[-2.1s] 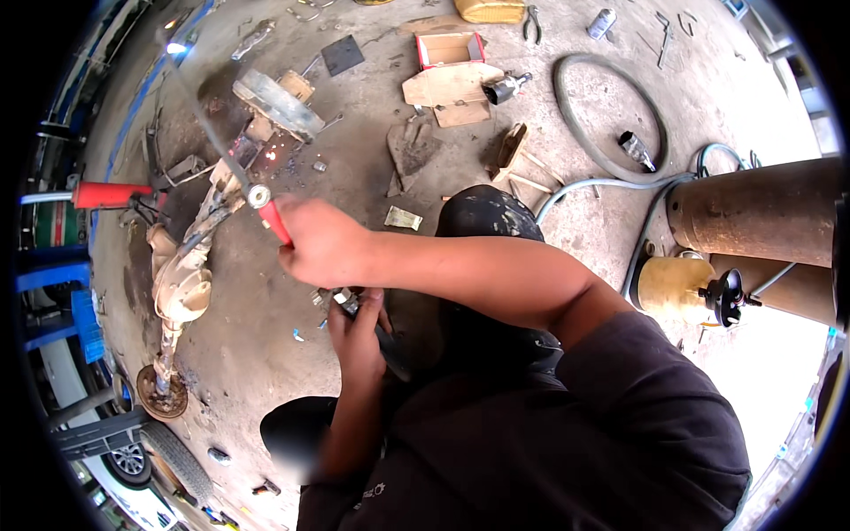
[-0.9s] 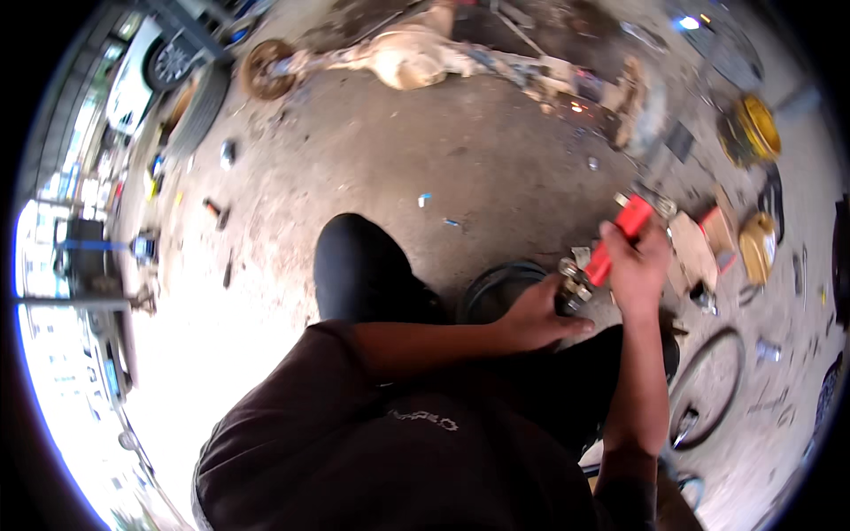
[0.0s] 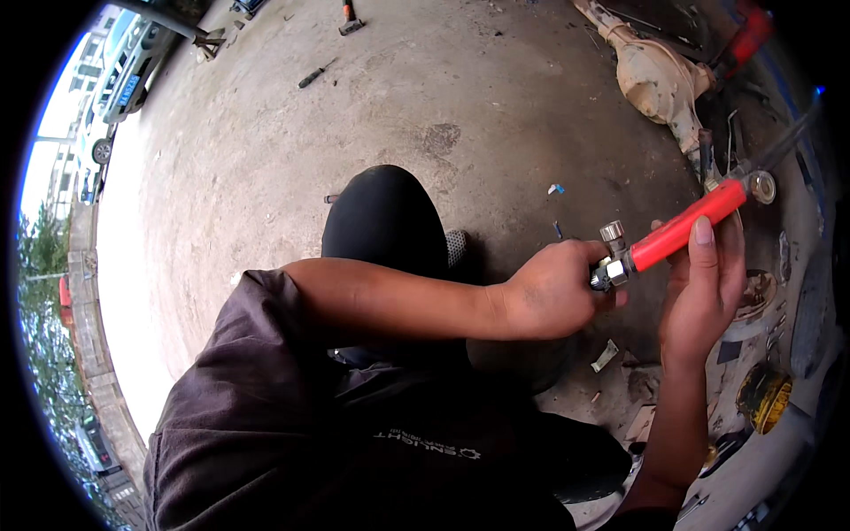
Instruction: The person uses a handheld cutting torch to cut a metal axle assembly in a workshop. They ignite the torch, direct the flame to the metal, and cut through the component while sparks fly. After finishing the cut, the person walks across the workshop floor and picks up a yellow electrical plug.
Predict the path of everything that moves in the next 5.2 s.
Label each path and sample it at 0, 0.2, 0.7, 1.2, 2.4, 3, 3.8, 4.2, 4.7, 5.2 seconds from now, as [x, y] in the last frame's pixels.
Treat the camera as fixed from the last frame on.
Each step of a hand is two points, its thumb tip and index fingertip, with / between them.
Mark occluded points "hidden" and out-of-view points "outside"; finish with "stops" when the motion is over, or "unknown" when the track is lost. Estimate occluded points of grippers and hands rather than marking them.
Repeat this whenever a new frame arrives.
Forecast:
red-handled cutting torch: [738, 190] outside [606, 92] [507, 119] [270, 57] [294, 42] [449, 41] [626, 122] [672, 162] [642, 154]
orange-handled hammer: [349, 13] [349, 13] [349, 13] [349, 13] [349, 15] [360, 43] [505, 248] [442, 304] [712, 291] [541, 324]
left hand: [619, 295]/[600, 281] [577, 155]/[556, 161] [523, 175]/[518, 172] [459, 188]/[455, 183] [279, 46]/[275, 47] [299, 41]/[294, 41] [396, 83]/[387, 79] [557, 151]/[546, 142] [633, 186]/[623, 185] [603, 181]/[592, 176]
right hand: [703, 224]/[702, 203] [639, 139]/[645, 117] [560, 144]/[558, 125] [530, 463]/[554, 445] [363, 26]/[365, 28] [365, 64]/[372, 68] [453, 248]/[459, 256] [404, 298]/[407, 302] [668, 303]/[670, 307] [503, 329]/[503, 334]

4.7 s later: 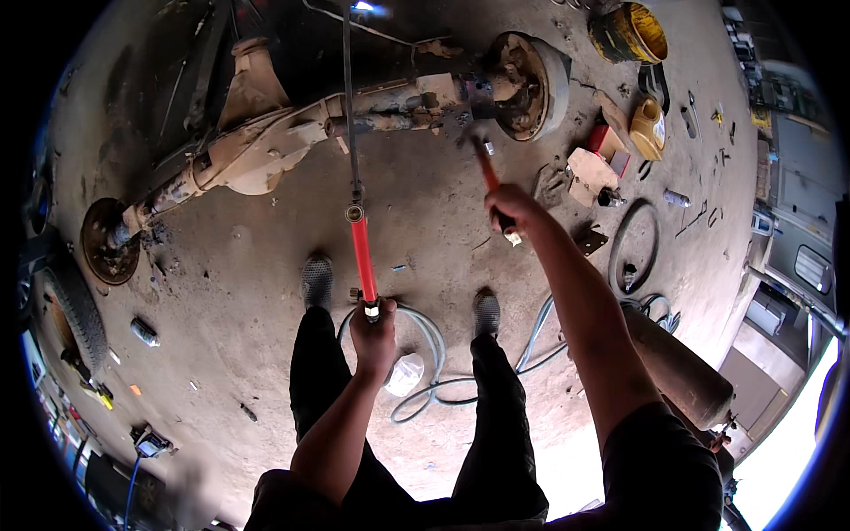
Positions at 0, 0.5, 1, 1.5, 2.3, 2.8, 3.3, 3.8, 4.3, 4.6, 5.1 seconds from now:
red-handled cutting torch: [357, 218] [345, 236] [349, 238] [356, 234] [361, 232] [354, 230] [361, 229] [321, 229] [358, 228] [393, 240] [526, 266]
orange-handled hammer: [490, 177] [465, 319] [497, 155] [457, 205] [484, 180] [472, 173] [465, 195] [449, 180] [470, 255] [467, 306] [486, 287]
left hand: [388, 303]/[387, 313] [379, 312]/[375, 322] [381, 314]/[377, 321] [384, 310]/[379, 320] [386, 309]/[381, 317] [384, 308]/[379, 315] [387, 307]/[384, 315] [369, 301]/[367, 310] [387, 306]/[382, 313] [412, 316]/[403, 323] [537, 347]/[523, 343]
right hand: [482, 219]/[486, 215] [463, 345]/[466, 346] [490, 197]/[494, 193] [469, 234]/[470, 232] [472, 216]/[475, 213] [456, 204]/[459, 201] [449, 231]/[451, 229] [493, 216]/[494, 209] [472, 289]/[475, 286] [468, 332]/[474, 330] [527, 297]/[518, 301]

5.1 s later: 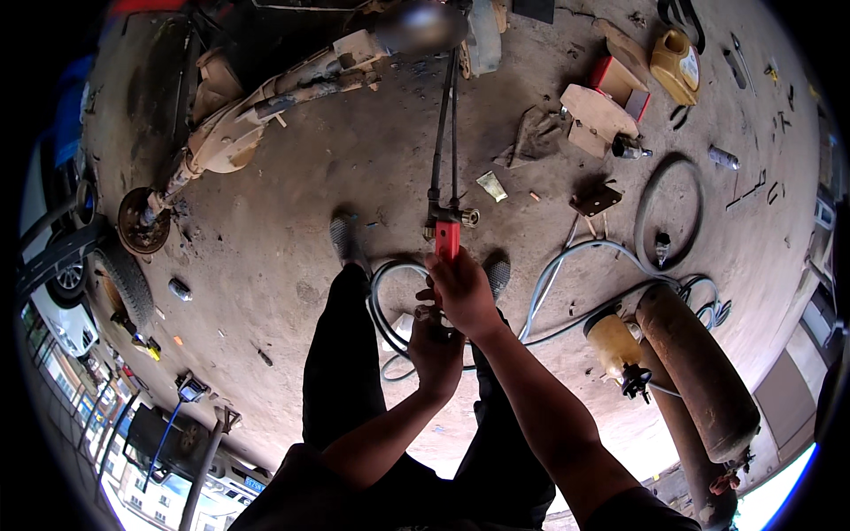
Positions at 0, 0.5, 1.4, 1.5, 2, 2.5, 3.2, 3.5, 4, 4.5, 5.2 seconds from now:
red-handled cutting torch: [448, 223] [463, 200] [470, 198] [469, 196] [474, 192] [482, 186] [488, 188] [489, 186] [477, 162] [458, 119] [458, 115]
orange-handled hammer: [456, 245] [460, 216] [460, 216] [460, 216] [460, 216] [460, 216] [460, 216] [460, 216] [460, 216] hidden hidden
left hand: [463, 323]/[445, 314] [491, 321]/[480, 309] [523, 296]/[501, 290] [523, 293]/[500, 287] [529, 290]/[506, 287] [534, 285]/[510, 281] [535, 288]/[514, 286] [537, 285]/[516, 282] [522, 273]/[503, 268] [520, 228]/[500, 227] [484, 114]/[471, 90]
right hand: [428, 260]/[432, 265] [451, 219]/[453, 230] [459, 211]/[466, 222] [457, 209]/[463, 220] [466, 201]/[472, 216] [472, 195]/[477, 209] [475, 196]/[479, 207] [475, 199]/[478, 208] [474, 169]/[470, 179] [454, 128]/[458, 149] [452, 133]/[451, 147]

